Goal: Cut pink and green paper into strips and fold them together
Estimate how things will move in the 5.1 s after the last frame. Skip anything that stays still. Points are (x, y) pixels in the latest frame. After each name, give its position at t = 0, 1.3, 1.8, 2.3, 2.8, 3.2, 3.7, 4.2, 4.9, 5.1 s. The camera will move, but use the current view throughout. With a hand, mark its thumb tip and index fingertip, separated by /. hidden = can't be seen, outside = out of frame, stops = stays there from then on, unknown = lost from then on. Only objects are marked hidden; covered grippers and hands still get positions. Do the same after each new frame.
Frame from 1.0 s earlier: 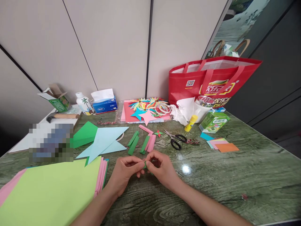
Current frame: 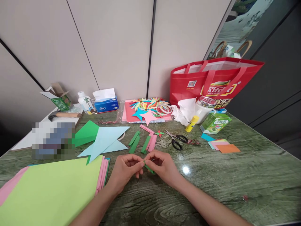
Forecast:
small folded green paper piece: (148, 168) (150, 167) (150, 169) (149, 166) (150, 168) (144, 160) (147, 159) (147, 160) (150, 154) (156, 150)
left hand: (146, 162)/(145, 165) (147, 164)/(147, 167) (148, 164)/(147, 168) (146, 160)/(148, 167) (149, 164)/(147, 169) (145, 158)/(144, 163) (144, 157)/(142, 161) (146, 159)/(144, 163) (135, 151)/(133, 152) (140, 157)/(138, 156)
right hand: (146, 161)/(146, 165) (146, 160)/(146, 164) (145, 160)/(147, 166) (147, 159)/(149, 166) (146, 160)/(148, 166) (146, 161)/(146, 157) (145, 164)/(146, 154) (146, 163)/(146, 160) (152, 153)/(151, 148) (159, 150)/(152, 148)

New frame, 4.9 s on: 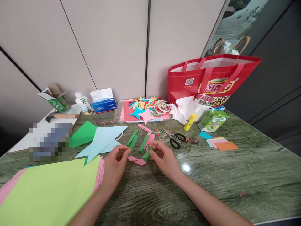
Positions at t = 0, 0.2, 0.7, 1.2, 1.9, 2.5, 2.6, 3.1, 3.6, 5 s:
small folded green paper piece: (147, 154) (153, 149) (155, 156) (156, 164) hidden hidden hidden hidden hidden hidden
small folded pink paper piece: (138, 161) (138, 161) (142, 161) (139, 159) (143, 161) (141, 161) (140, 161) (141, 163) (142, 165) (143, 168)
left hand: (132, 151)/(130, 152) (137, 157)/(135, 155) (140, 163)/(141, 163) (135, 151)/(138, 153) (143, 160)/(143, 165) (142, 161)/(142, 166) (140, 160)/(141, 164) (142, 161)/(141, 168) (144, 163)/(143, 170) (144, 165)/(143, 171)
right hand: (150, 152)/(149, 147) (156, 150)/(150, 148) (146, 160)/(146, 161) (149, 159)/(144, 161) (143, 160)/(145, 158) (144, 164)/(143, 167) (143, 162)/(141, 165) (142, 166)/(143, 163) (143, 168)/(144, 166) (144, 166)/(144, 166)

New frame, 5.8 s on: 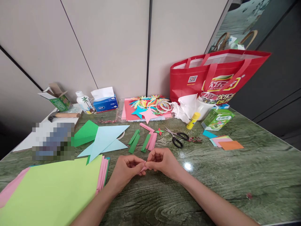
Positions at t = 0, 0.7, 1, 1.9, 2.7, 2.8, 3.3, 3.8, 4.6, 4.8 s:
small folded pink paper piece: (144, 167) (144, 164) (144, 165) (143, 161) (140, 166) (139, 166) (139, 166) (141, 168) (142, 159) (142, 159)
left hand: (147, 164)/(147, 166) (148, 165)/(146, 159) (148, 166)/(146, 159) (147, 162)/(143, 159) (144, 159)/(144, 164) (144, 157)/(143, 163) (144, 158)/(144, 163) (145, 159)/(145, 168) (143, 158)/(142, 160) (141, 156)/(141, 156)
right hand: (145, 166)/(149, 164) (145, 165)/(148, 161) (145, 167)/(147, 162) (145, 163)/(145, 160) (145, 166)/(145, 160) (145, 167)/(145, 160) (145, 163)/(146, 160) (145, 163)/(146, 162) (146, 159)/(145, 156) (145, 162)/(147, 159)

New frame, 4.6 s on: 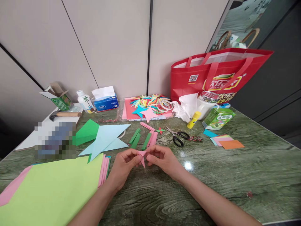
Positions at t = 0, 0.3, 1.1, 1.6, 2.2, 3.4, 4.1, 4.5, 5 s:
small folded pink paper piece: (142, 157) (143, 158) (144, 154) (144, 160) (142, 164) (146, 163) (145, 163) (145, 163) (143, 166)
left hand: (144, 156)/(143, 158) (142, 154)/(142, 155) (144, 158)/(145, 156) (146, 158)/(145, 159) (147, 159)/(142, 164) (147, 159)/(143, 163) (149, 160)/(145, 165) stops
right hand: (147, 158)/(145, 155) (146, 161)/(148, 157) (148, 155)/(148, 154) (147, 157)/(147, 154) (146, 159)/(147, 162) (146, 161)/(145, 162) (146, 161)/(147, 162) stops

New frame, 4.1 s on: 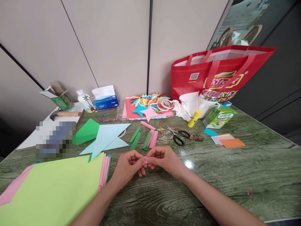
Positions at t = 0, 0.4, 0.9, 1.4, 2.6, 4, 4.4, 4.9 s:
small folded pink paper piece: (146, 162) (146, 162) (144, 165) (144, 162) (146, 154) (145, 157) (142, 151) (140, 149)
left hand: (149, 159)/(145, 164) (149, 159)/(146, 164) (149, 159)/(146, 165) (145, 157)/(144, 163) (147, 155)/(146, 157) (144, 155)/(142, 151) (140, 151)/(139, 147) (138, 151)/(139, 149)
right hand: (147, 160)/(147, 161) (147, 159)/(148, 161) (146, 161)/(148, 163) (145, 162)/(147, 159) (147, 156)/(149, 158) (148, 153)/(149, 154) (156, 143)/(153, 144) (159, 145)/(159, 144)

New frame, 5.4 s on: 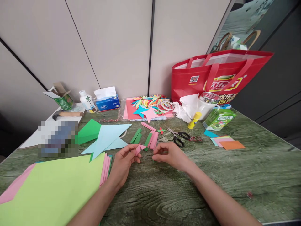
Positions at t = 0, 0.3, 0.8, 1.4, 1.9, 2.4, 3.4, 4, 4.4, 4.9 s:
small folded green paper piece: (161, 156) (158, 152) (148, 154) (146, 153) (143, 151) (137, 148) (147, 149) (145, 155) stops
small folded pink paper piece: (140, 149) (139, 150) (143, 159) (144, 160) (149, 153) (149, 145) (146, 154) (147, 155) (145, 158) (144, 158)
left hand: (138, 150)/(140, 147) (139, 151)/(141, 146) (150, 161)/(151, 159) (148, 159)/(147, 161) (144, 154)/(144, 157) (140, 150)/(137, 151) (148, 158)/(145, 150) (145, 155)/(144, 153) (146, 157)/(144, 153) (145, 157)/(143, 154)
right hand: (153, 159)/(156, 158) (155, 145)/(152, 147) (150, 156)/(150, 150) (149, 159)/(151, 154) (150, 154)/(151, 149) (154, 148)/(154, 147) (148, 156)/(151, 151) (149, 155)/(152, 150) (148, 157)/(151, 155) (148, 157)/(148, 158)

